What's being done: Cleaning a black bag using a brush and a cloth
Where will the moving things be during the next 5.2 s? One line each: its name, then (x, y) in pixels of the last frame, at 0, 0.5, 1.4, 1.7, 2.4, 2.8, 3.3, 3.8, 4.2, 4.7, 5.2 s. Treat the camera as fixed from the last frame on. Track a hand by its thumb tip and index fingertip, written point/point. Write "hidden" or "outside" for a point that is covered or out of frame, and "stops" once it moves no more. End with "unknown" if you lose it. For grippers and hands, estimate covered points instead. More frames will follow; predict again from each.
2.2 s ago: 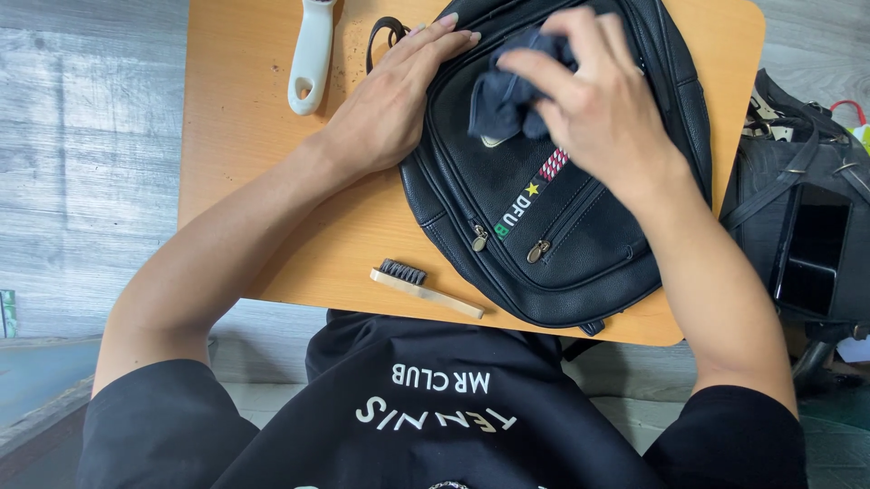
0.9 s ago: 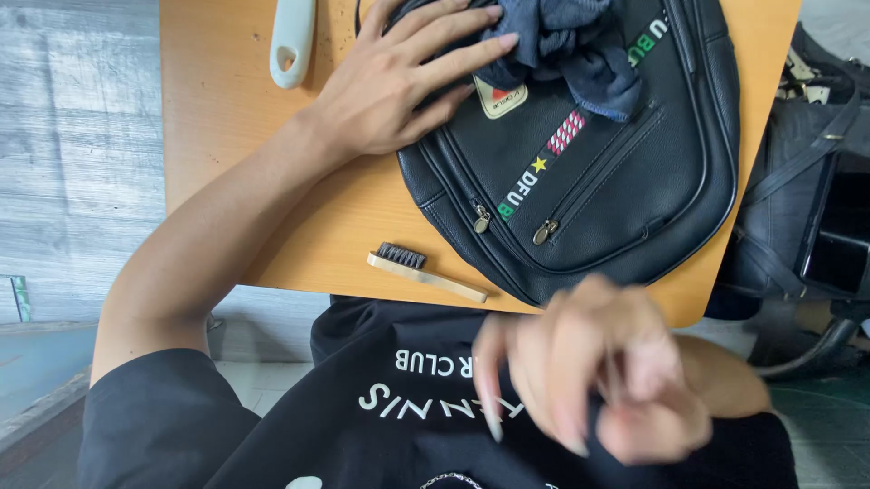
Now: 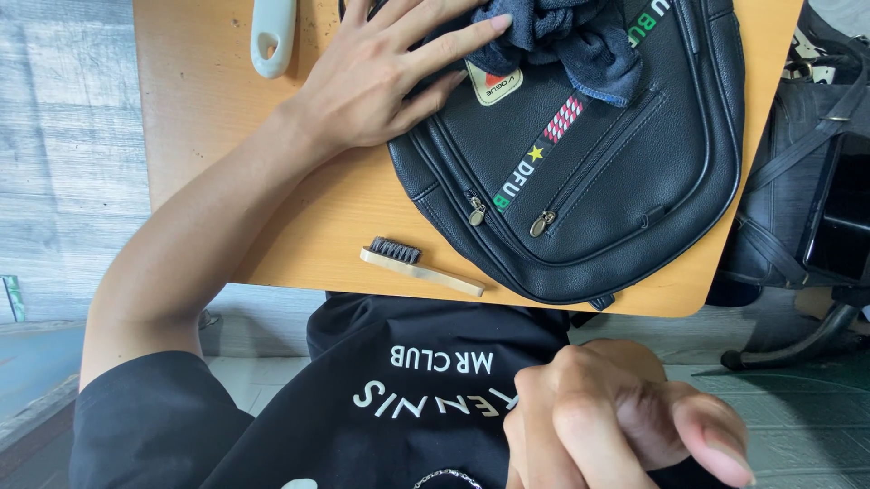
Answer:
right hand: (735, 466)/outside (723, 485)/outside outside/(636, 485) outside/(672, 475) (712, 481)/(641, 472) (704, 460)/(639, 483) (593, 251)/(575, 312) (527, 311)/(567, 337) (599, 355)/(651, 368) (648, 330)/(670, 315) outside/(639, 3)

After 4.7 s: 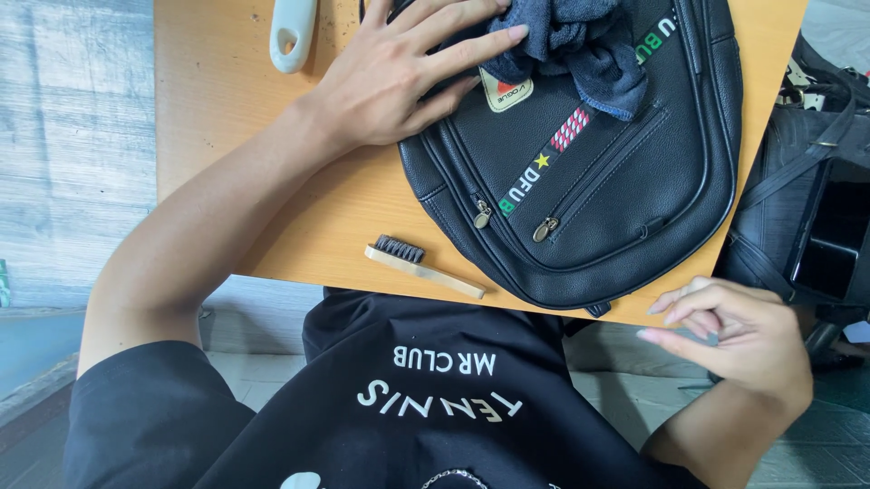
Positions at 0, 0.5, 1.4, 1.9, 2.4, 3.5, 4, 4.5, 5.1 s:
dark blue cloth: (571, 42) (571, 42) (571, 42) (571, 42) (571, 42) (584, 26) (596, 29) outside outside
small wooden brush: (420, 268) (420, 268) (420, 268) (420, 268) (420, 268) (427, 262) (584, 144) (553, 73) (523, 109)
left hand: (475, 82)/(518, 31) (479, 79)/(526, 28) (476, 74)/(520, 27) (514, 124)/(534, 83) (486, 80)/(485, 67) (535, 73)/(516, 59) outside outside outside
right hand: (644, 337)/(666, 324) (626, 12)/(650, 25) (650, 53)/(620, 51) (575, 134)/(580, 158) (555, 125)/(570, 140) (453, 276)/(463, 269) (611, 167)/(609, 138) (562, 92)/(552, 33) (526, 131)/(514, 69)

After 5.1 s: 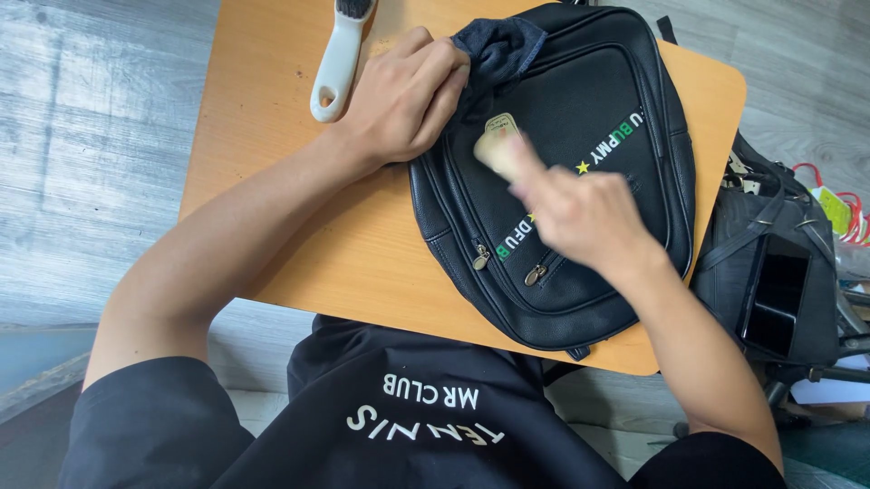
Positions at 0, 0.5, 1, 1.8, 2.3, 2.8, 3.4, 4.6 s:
dark blue cloth: (492, 54) (493, 56) (492, 54) (493, 53) (492, 52) (494, 52) (494, 53) (448, 33)
small wooden brush: (521, 171) (539, 145) (564, 121) (563, 123) (560, 125) (550, 135) (570, 120) (509, 144)
left hand: (462, 73)/(456, 75) (464, 79)/(456, 78) (466, 82)/(456, 79) (472, 85)/(462, 81) (477, 90)/(467, 86) (489, 102)/(481, 76) (462, 98)/(460, 88) (441, 36)/(444, 43)
right hand: (520, 189)/(515, 139) (540, 161)/(536, 110) (562, 141)/(566, 87) (565, 142)/(567, 93) (561, 147)/(562, 95) (552, 156)/(551, 104) (571, 140)/(573, 90) (513, 149)/(509, 110)

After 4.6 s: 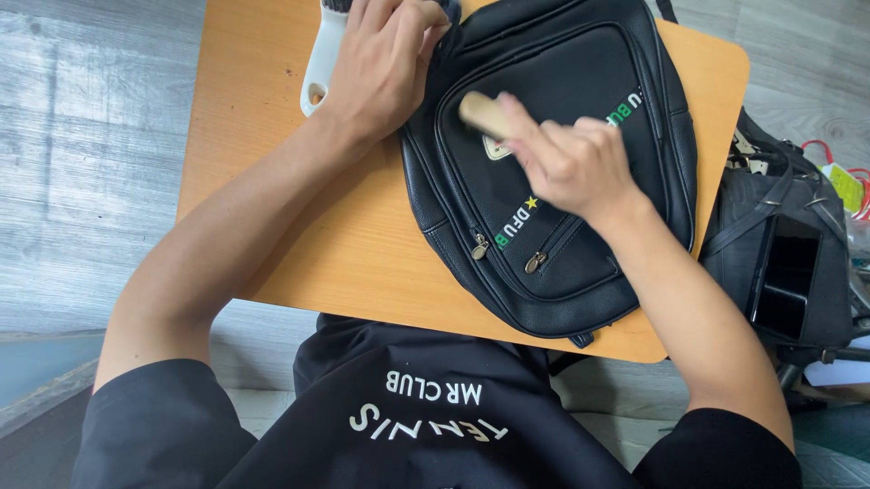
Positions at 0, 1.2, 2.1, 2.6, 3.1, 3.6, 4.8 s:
dark blue cloth: (438, 16) (458, 14) stops
small wooden brush: (506, 130) (538, 68) (505, 155) (560, 76) (505, 128) (544, 82) (496, 165)
left hand: (431, 20)/(434, 27) (463, 45)/(455, 51) (465, 47)/(449, 56) (455, 45)/(444, 58) (462, 46)/(448, 57) (459, 44)/(452, 53) (461, 44)/(457, 54)
right hand: (510, 135)/(505, 95) (534, 92)/(548, 37) (510, 172)/(495, 126) (558, 107)/(575, 47) (510, 153)/(504, 95) (540, 121)/(558, 59) (507, 190)/(498, 139)

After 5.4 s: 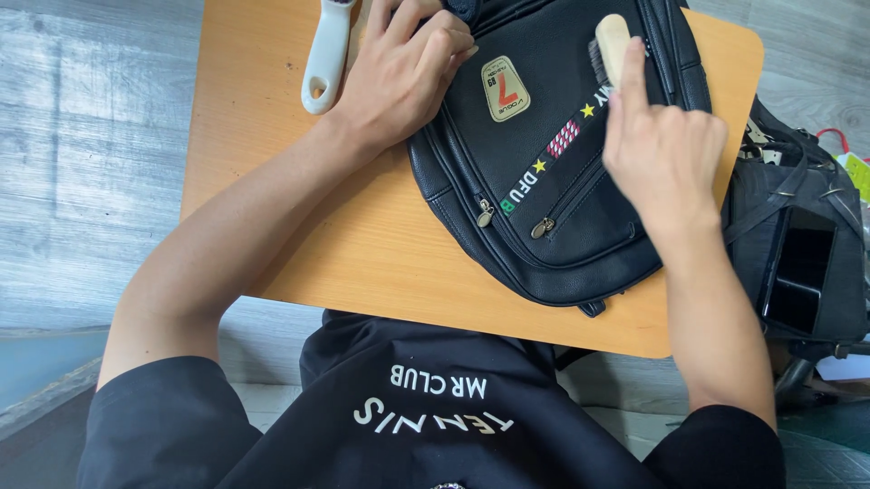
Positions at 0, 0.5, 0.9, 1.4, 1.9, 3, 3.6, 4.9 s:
small wooden brush: (620, 68) (552, 125) (617, 69) (594, 83) (497, 123) (530, 173) (643, 66) (542, 57)
right hand: (614, 99)/(638, 39) (556, 155)/(543, 87) (610, 106)/(626, 31) (591, 114)/(597, 39) (506, 146)/(474, 98) (541, 194)/(538, 143) (633, 96)/(666, 41) (541, 90)/(560, 28)

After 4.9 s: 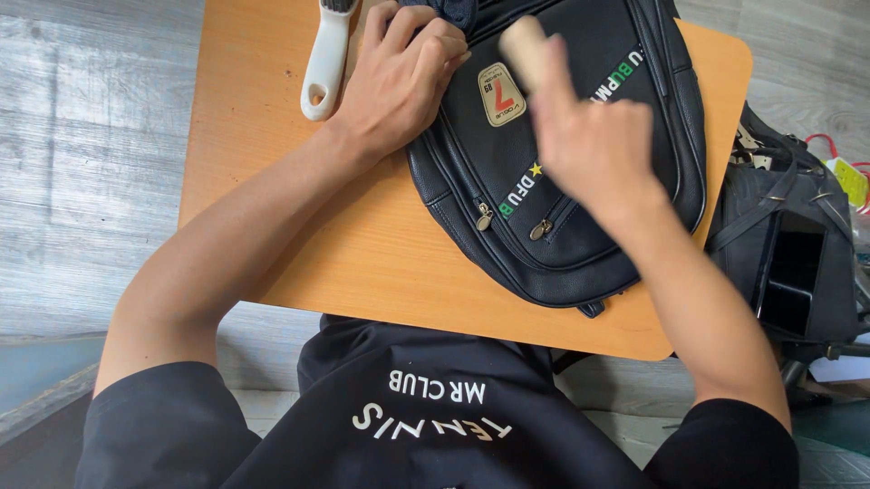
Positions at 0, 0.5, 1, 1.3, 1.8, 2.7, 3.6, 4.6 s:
small wooden brush: (538, 67) (599, 35) (594, 56) (509, 175) (555, 135) (560, 100) (549, 74) (584, 59)
right hand: (538, 98)/(556, 39) (593, 64)/(627, 10) (589, 87)/(619, 34) (519, 197)/(507, 146) (557, 158)/(567, 108) (567, 124)/(581, 74) (556, 102)/(573, 51) (578, 88)/(603, 40)

